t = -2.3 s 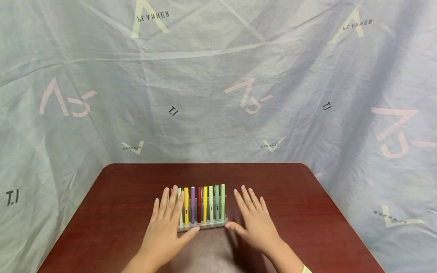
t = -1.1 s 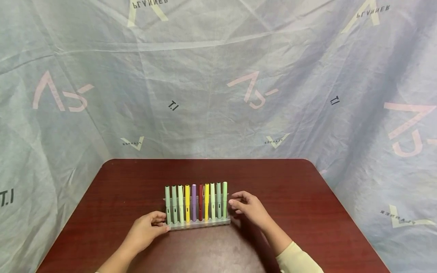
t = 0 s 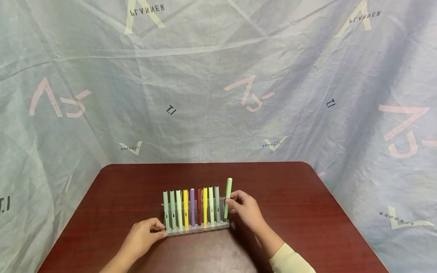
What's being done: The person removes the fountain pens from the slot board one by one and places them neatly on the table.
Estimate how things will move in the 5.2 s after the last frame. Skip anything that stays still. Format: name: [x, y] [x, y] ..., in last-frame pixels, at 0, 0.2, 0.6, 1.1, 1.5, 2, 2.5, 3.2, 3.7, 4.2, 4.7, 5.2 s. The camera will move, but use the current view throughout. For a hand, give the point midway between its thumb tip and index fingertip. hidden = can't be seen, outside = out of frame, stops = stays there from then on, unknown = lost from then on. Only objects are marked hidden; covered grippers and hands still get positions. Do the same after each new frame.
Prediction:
light green fountain pen: [227, 198] [235, 192] [238, 201] [236, 213] [235, 212] [235, 212] [233, 215] stops
gray-green fountain pen: [217, 205] [217, 205] [217, 205] [217, 205] [217, 205] [217, 205] [217, 205] [217, 205] [219, 204] [231, 196] [241, 199] [241, 210]
right hand: [229, 201] [236, 194] [239, 202] [236, 213] [237, 214] [237, 212] [238, 198] [218, 208] [220, 207] [231, 196] [242, 200] [243, 211]

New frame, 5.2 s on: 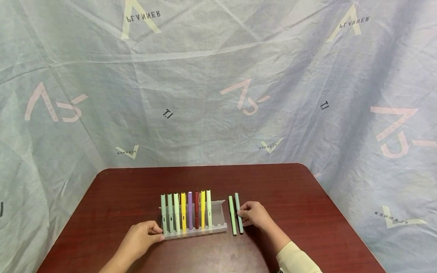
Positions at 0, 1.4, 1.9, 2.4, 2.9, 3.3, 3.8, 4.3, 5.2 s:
pale mint fountain pen: [209, 209] [209, 209] [209, 209] [209, 209] [210, 207] [216, 206] [223, 211] [232, 209] [242, 214]
right hand: [240, 213] [241, 205] [222, 207] [211, 211] [211, 210] [216, 207] [223, 213] [233, 210] [244, 215]

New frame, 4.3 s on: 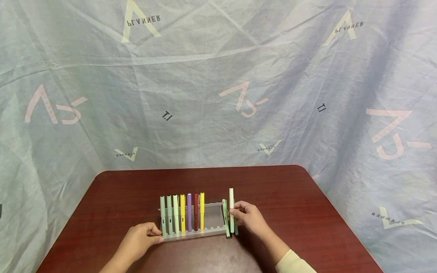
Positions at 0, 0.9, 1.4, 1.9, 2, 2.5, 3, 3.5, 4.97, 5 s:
pale mint fountain pen: [231, 210] [241, 215] stops
yellow fountain pen: [202, 211] [202, 211] [202, 211] [202, 211] [202, 211] [202, 211] [202, 211] [202, 211] [218, 214] [219, 214]
right hand: [232, 211] [243, 216] [243, 216] [243, 215] [243, 215] [232, 206] [206, 214] [204, 215] [219, 215] [220, 215]

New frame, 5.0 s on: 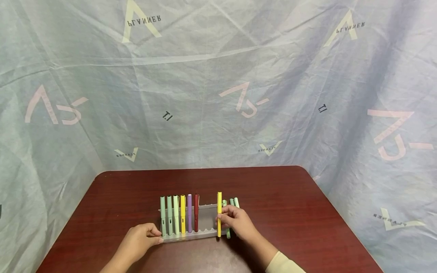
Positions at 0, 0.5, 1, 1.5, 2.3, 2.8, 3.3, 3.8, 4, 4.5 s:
yellow fountain pen: [219, 215] [227, 213] [241, 205] [246, 215] [243, 216] stops
right hand: [220, 216] [228, 214] [242, 207] [246, 215] [245, 217] [245, 215] [230, 207] [198, 216] [197, 217] [197, 211]

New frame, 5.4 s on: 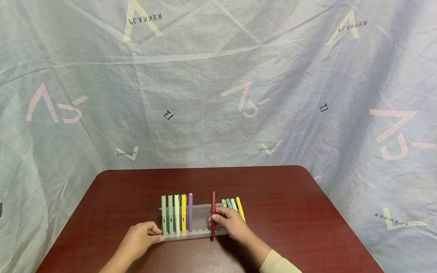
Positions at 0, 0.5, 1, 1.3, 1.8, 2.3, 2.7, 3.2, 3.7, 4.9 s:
dark red fountain pen: [213, 214] [223, 213] [238, 205] [247, 206] [248, 216] stops
purple fountain pen: [190, 212] [190, 212] [190, 212] [190, 212] [190, 212] [190, 212] [190, 212] [190, 212] [191, 212] [200, 212]
right hand: [213, 216] [223, 215] [239, 208] [248, 207] [251, 216] [249, 216] [247, 205] [207, 215] [192, 217] [200, 216]

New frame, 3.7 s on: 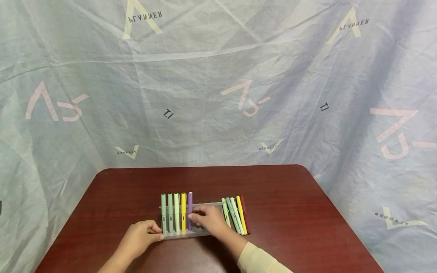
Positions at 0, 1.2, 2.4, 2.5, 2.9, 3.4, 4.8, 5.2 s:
purple fountain pen: [190, 211] [200, 211] [223, 210] [227, 208] [244, 203] [250, 212] stops
right hand: [191, 216] [200, 215] [224, 213] [228, 211] [245, 205] [251, 213] [234, 208] [203, 215]

